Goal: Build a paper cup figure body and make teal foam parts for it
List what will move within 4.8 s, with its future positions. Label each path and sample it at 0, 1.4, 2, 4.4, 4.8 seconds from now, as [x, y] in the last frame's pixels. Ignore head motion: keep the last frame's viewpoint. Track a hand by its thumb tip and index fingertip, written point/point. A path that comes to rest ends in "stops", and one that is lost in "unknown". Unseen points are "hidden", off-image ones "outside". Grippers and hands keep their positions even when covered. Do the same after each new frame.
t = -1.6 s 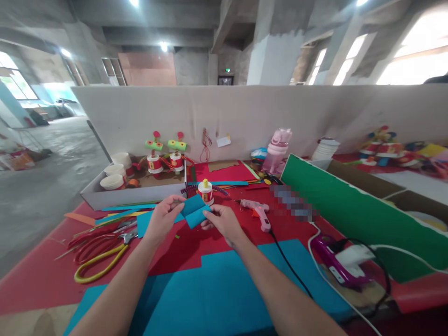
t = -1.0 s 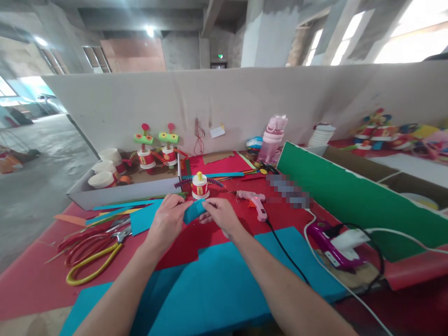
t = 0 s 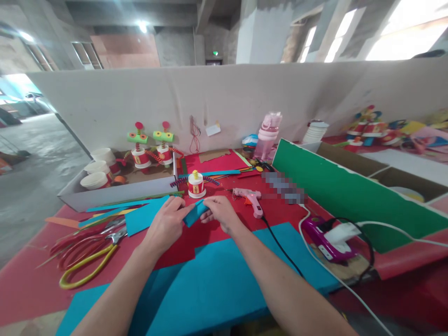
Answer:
teal foam piece (tube): [195, 213] [199, 192] [189, 195] [186, 198] [178, 192]
left hand: [184, 211]/[198, 205] [167, 208]/[174, 211] [179, 199]/[178, 207] [183, 203]/[176, 211] [178, 202]/[178, 199]
right hand: [202, 203]/[200, 207] [211, 184]/[206, 194] [201, 191]/[193, 199] [194, 199]/[194, 202] [196, 199]/[198, 184]

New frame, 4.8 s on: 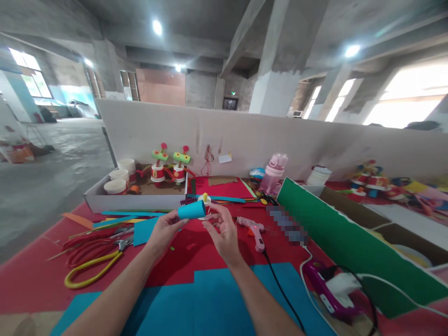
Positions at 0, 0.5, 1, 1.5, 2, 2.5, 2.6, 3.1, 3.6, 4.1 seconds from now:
teal foam piece (tube): [191, 211] [203, 217] [199, 224] [195, 216] [202, 222] [199, 231] [198, 226] [202, 217] [205, 219] [205, 218]
left hand: [190, 220]/[189, 217] [190, 227]/[193, 219] [193, 232]/[198, 216] [191, 222]/[191, 210] [196, 226]/[200, 223] [190, 226]/[191, 225] [189, 224]/[188, 227] [193, 223]/[192, 225] [194, 224]/[193, 221] [196, 226]/[193, 226]
right hand: [207, 220]/[210, 207] [205, 225]/[207, 209] [201, 229]/[202, 214] [200, 227]/[204, 208] [203, 222]/[201, 214] [198, 229]/[195, 217] [204, 221]/[199, 213] [202, 221]/[202, 221] [205, 220]/[205, 226] [205, 220]/[204, 222]

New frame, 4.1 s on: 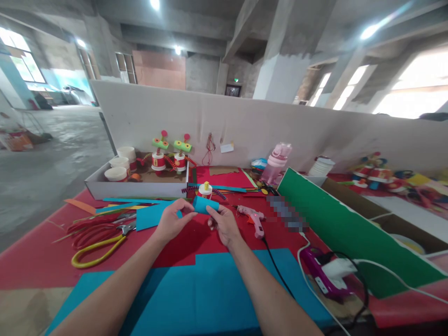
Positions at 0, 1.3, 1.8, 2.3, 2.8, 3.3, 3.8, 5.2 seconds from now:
right hand: [206, 207]/[206, 209] [203, 209]/[204, 212] [201, 213]/[202, 214] [204, 210]/[203, 214] [205, 209]/[205, 210] [202, 211]/[204, 209] [210, 204]/[213, 204] [256, 224]/[262, 225]

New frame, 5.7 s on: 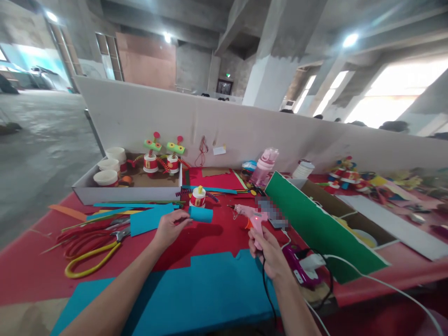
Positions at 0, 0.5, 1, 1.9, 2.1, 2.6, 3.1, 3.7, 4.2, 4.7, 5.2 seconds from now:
pink hot glue gun: [253, 218] [225, 225] [222, 226] [222, 225] [224, 226] [222, 226] [221, 226] [223, 227] [225, 226] [228, 226] [230, 227]
right hand: [250, 229]/[251, 234] [224, 238]/[223, 231] [222, 239]/[224, 221] [222, 237]/[221, 225] [222, 237]/[222, 227] [222, 237]/[220, 228] [221, 236]/[220, 226] [223, 236]/[221, 229] [226, 237]/[222, 233] [228, 237]/[225, 231] [230, 237]/[229, 224]

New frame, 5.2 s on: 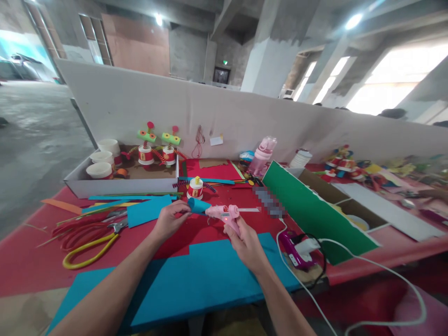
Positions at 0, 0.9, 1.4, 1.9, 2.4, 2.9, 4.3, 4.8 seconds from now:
pink hot glue gun: [227, 215] [225, 215] [223, 214] [220, 214] [224, 215] [234, 214] [235, 216] [237, 216]
right hand: [227, 225]/[226, 212] [226, 225]/[224, 216] [223, 225]/[221, 218] [220, 224]/[219, 217] [224, 225]/[222, 216] [232, 223]/[230, 220] [234, 226]/[232, 221] [237, 225]/[236, 224]

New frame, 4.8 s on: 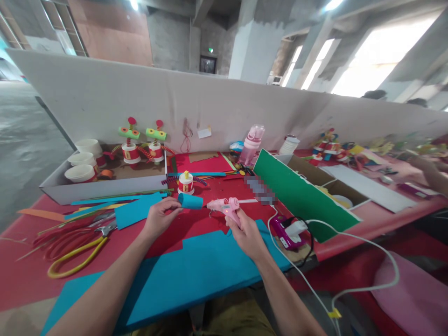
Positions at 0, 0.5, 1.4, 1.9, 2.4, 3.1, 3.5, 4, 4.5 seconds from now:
teal foam piece (tube): [190, 202] [185, 196] [177, 192] [182, 194] [184, 197] stops
pink hot glue gun: [227, 207] [241, 200] [234, 201] stops
left hand: [182, 208]/[182, 210] [175, 202]/[173, 203] [171, 197]/[168, 200] [175, 199]/[172, 203] [167, 194]/[169, 202] [174, 200]/[172, 206] [174, 200]/[173, 207] [180, 209]/[178, 209] [173, 200]/[172, 203]
right hand: [227, 216]/[226, 215] [239, 205]/[240, 212] [187, 193]/[189, 191] [184, 196]/[185, 197] [183, 199]/[184, 199] [181, 202]/[181, 202] [182, 201]/[182, 203] [184, 198]/[184, 202] [187, 193]/[187, 201]

